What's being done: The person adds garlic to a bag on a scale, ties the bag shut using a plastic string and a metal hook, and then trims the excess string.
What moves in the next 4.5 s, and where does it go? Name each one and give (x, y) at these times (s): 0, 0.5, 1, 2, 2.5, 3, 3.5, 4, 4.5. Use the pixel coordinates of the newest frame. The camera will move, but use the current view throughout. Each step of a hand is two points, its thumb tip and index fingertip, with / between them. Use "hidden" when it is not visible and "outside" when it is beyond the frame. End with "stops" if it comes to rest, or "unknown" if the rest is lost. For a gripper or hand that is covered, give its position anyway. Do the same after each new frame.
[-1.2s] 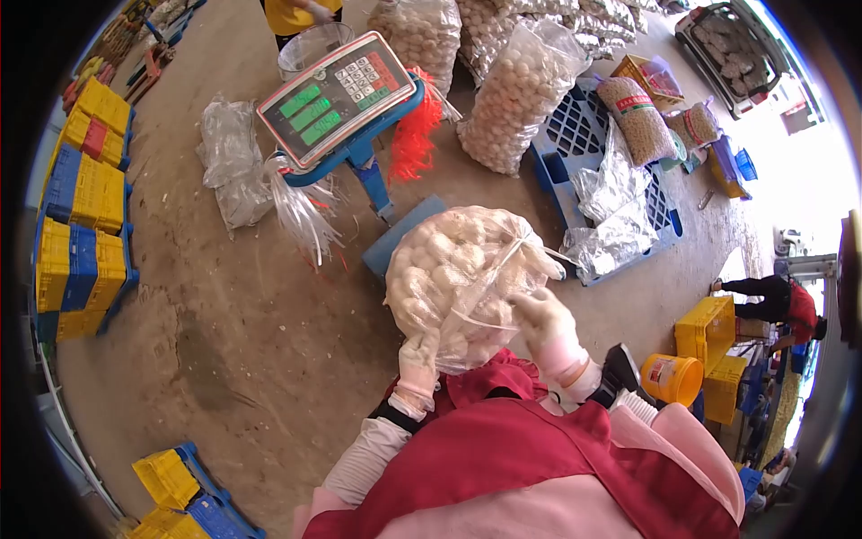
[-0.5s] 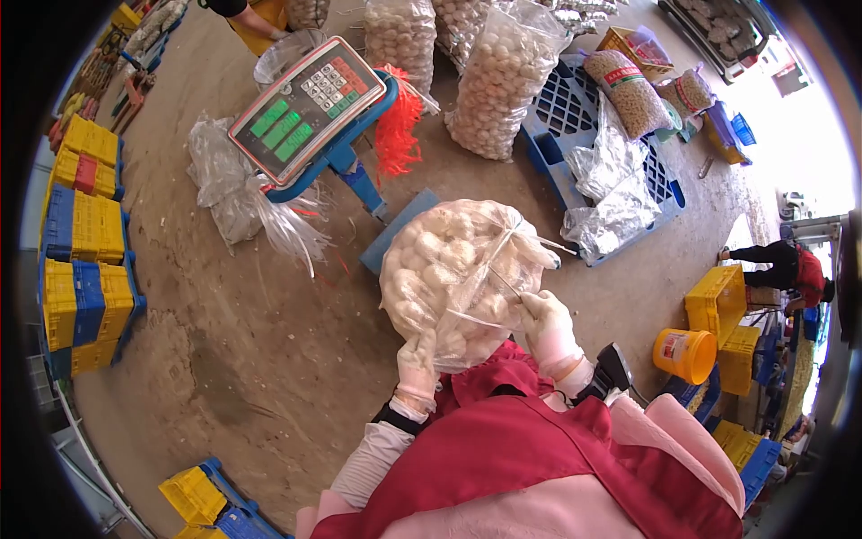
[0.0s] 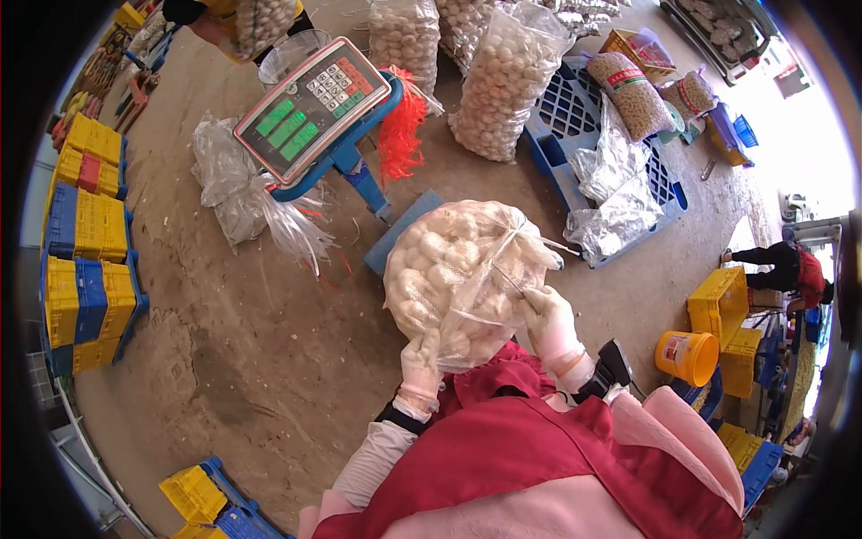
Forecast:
clear plastic bag of garlic: (465, 276) (463, 276) (457, 279) (446, 283) (452, 278) (457, 282) (455, 291) (453, 295) (435, 311)
thin metal hook: (509, 280) (451, 284) (468, 312) (441, 314) hidden hidden hidden hidden hidden
left hand: (431, 328)/(443, 343) (430, 329)/(442, 345) (432, 330)/(441, 341) (432, 332)/(445, 343) (429, 336)/(437, 349) (431, 334)/(437, 340) (417, 354)/(420, 353) (415, 367)/(408, 372) (442, 364)/(451, 363)
right hand: (523, 305)/(519, 300) (458, 303)/(462, 292) (475, 323)/(489, 305) (448, 313)/(441, 302) (408, 378)/(403, 373) (429, 356)/(434, 360) (466, 310)/(438, 294) (468, 359)/(450, 355) (449, 365)/(444, 365)

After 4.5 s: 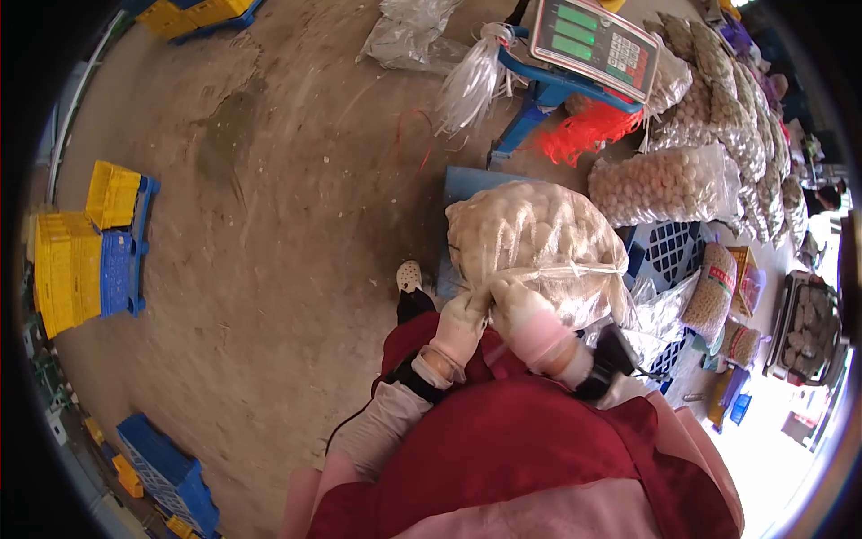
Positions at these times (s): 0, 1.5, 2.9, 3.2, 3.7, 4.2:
clear plastic bag of garlic: (535, 253) (555, 258) (552, 263) (547, 261) (538, 264) (532, 261)
white plastic string: hidden (522, 296) (537, 353) (515, 331) (512, 348) (510, 311)
left hand: (490, 296)/(492, 303) (499, 295)/(481, 305) (512, 301)/(507, 320) (503, 303)/(490, 317) (495, 304)/(487, 315) (496, 306)/(486, 319)
right hand: (497, 303)/(491, 299) (510, 336)/(511, 333) (548, 396)/(526, 386) (537, 350)/(524, 351) (534, 357)/(522, 363) (523, 324)/(521, 327)

